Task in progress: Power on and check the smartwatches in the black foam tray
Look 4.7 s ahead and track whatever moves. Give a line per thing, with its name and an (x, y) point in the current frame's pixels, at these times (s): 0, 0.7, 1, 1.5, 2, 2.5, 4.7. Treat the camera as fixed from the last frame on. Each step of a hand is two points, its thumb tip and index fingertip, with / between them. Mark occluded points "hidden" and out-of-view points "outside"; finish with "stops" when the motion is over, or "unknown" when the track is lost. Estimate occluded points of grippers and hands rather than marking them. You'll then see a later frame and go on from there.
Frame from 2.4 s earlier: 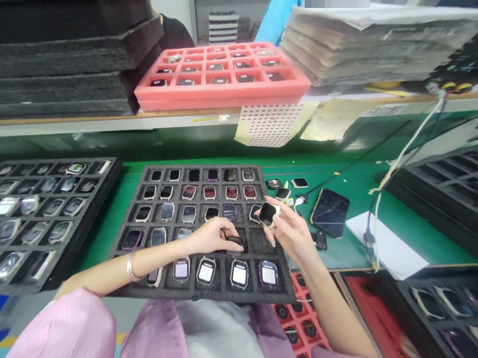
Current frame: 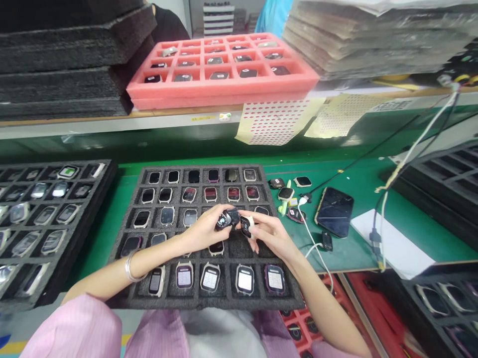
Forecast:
silver-cased smartwatch: (246, 226) (247, 225) (248, 226) (247, 228) (252, 227) (252, 227) (221, 228)
black smartwatch: (224, 220) (223, 219) (222, 219) (222, 219) (225, 220) (224, 219) (200, 231)
left hand: (229, 227)/(236, 210) (228, 225)/(234, 211) (228, 225)/(233, 212) (229, 225)/(232, 209) (228, 225)/(231, 210) (228, 227)/(231, 212) (211, 241)/(209, 222)
right hand: (249, 229)/(240, 211) (250, 227)/(240, 209) (249, 229)/(240, 210) (250, 228)/(239, 210) (253, 225)/(244, 205) (253, 226)/(245, 206) (219, 220)/(213, 210)

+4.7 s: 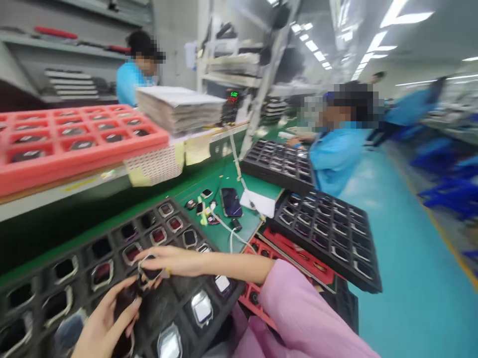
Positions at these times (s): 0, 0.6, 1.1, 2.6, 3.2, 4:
silver-cased smartwatch: (149, 273) (138, 266) (139, 271) (142, 276) (143, 278) (150, 272)
black smartwatch: (127, 299) (117, 293) (121, 296) (116, 295) (116, 301) (123, 293)
left hand: (142, 297)/(137, 279) (131, 292)/(127, 270) (131, 296)/(131, 274) (127, 295)/(129, 273) (127, 296)/(128, 277) (133, 288)/(128, 273)
right hand: (141, 268)/(134, 262) (136, 265)/(124, 258) (141, 268)/(126, 263) (143, 273)/(127, 270) (147, 276)/(129, 273) (157, 291)/(134, 268)

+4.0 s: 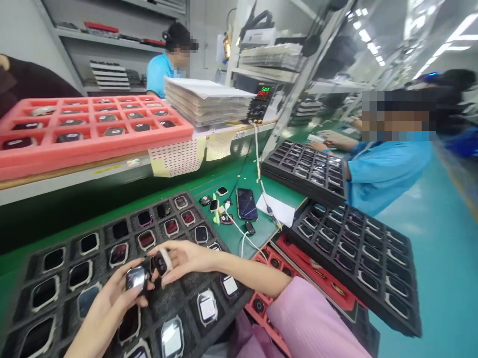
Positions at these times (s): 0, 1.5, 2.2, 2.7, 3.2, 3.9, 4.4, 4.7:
silver-cased smartwatch: (162, 263) (158, 251) (157, 264) (162, 271) (164, 271) (159, 264) (158, 256) (157, 252)
black smartwatch: (136, 277) (132, 281) (132, 279) (133, 291) (136, 290) (132, 279) (133, 272) (133, 271)
left hand: (145, 275)/(142, 258) (143, 282)/(142, 267) (140, 283)/(142, 266) (149, 290)/(142, 274) (150, 286)/(143, 273) (141, 282)/(144, 263) (141, 278)/(141, 255) (136, 276)/(139, 254)
right hand: (168, 284)/(147, 256) (163, 253)/(151, 237) (160, 264)/(144, 253) (169, 279)/(145, 266) (172, 277)/(147, 263) (161, 264)/(146, 253) (163, 255)/(149, 244) (162, 252)/(151, 239)

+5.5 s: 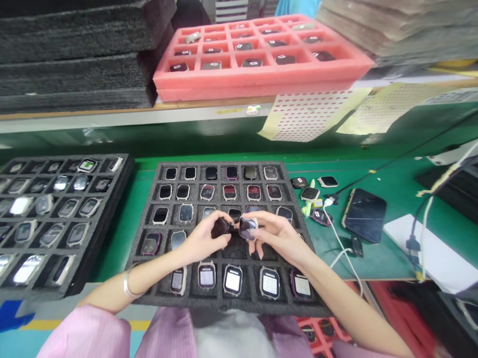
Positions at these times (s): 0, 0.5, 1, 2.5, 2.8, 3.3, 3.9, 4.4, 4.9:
left hand: (229, 236)/(231, 223) (230, 232)/(231, 218) (226, 237)/(230, 224) (225, 233)/(230, 220) (225, 233)/(229, 219) (224, 232)/(229, 217) (227, 231)/(229, 213) (223, 226)/(231, 211) (231, 232)/(233, 214)

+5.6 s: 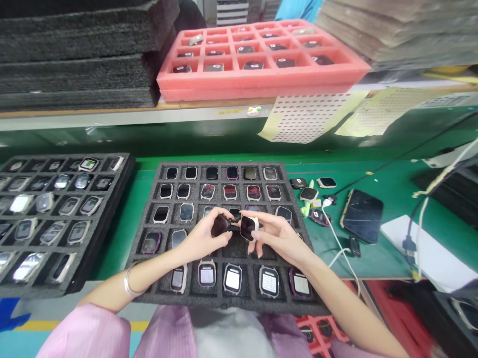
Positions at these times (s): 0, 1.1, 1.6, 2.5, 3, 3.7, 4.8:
silver-cased smartwatch: (249, 228) (248, 228) (247, 231) (248, 230) (249, 231) (250, 222) (256, 234)
black smartwatch: (220, 226) (221, 226) (220, 225) (218, 224) (219, 226) (223, 221) (230, 227)
left hand: (230, 234)/(231, 219) (229, 234)/(233, 218) (227, 234)/(231, 220) (225, 231)/(230, 218) (226, 233)/(230, 221) (227, 225)/(229, 209) (235, 232)/(236, 217)
right hand: (251, 233)/(240, 211) (251, 232)/(239, 212) (250, 234)/(238, 216) (250, 235)/(238, 215) (250, 234)/(239, 214) (253, 226)/(244, 204) (256, 249)/(247, 211)

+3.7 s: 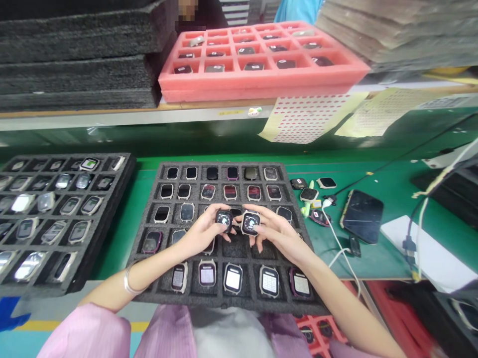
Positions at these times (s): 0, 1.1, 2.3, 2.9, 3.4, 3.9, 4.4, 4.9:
silver-cased smartwatch: (251, 222) (257, 234) (266, 245) hidden hidden hidden hidden hidden
black smartwatch: (223, 221) (231, 227) (233, 235) hidden hidden hidden hidden hidden
silver-cased smartwatch: (179, 238) (179, 238) (179, 238) (176, 240) (176, 243) (182, 226) (185, 234) (182, 235)
silver-cased smartwatch: hidden hidden hidden (201, 242) (200, 237) (205, 225) (205, 236) (203, 239)
left hand: (227, 225)/(230, 209) (236, 231)/(237, 217) (241, 250)/(242, 224) (181, 233)/(179, 230) (187, 244)/(180, 238) (195, 228)/(197, 212) (196, 238)/(195, 217) (192, 239)/(194, 222)
right hand: (254, 226)/(244, 204) (256, 249)/(248, 211) (267, 255)/(256, 235) (210, 248)/(205, 243) (192, 240)/(196, 238) (206, 230)/(200, 203) (208, 234)/(197, 217) (205, 239)/(195, 219)

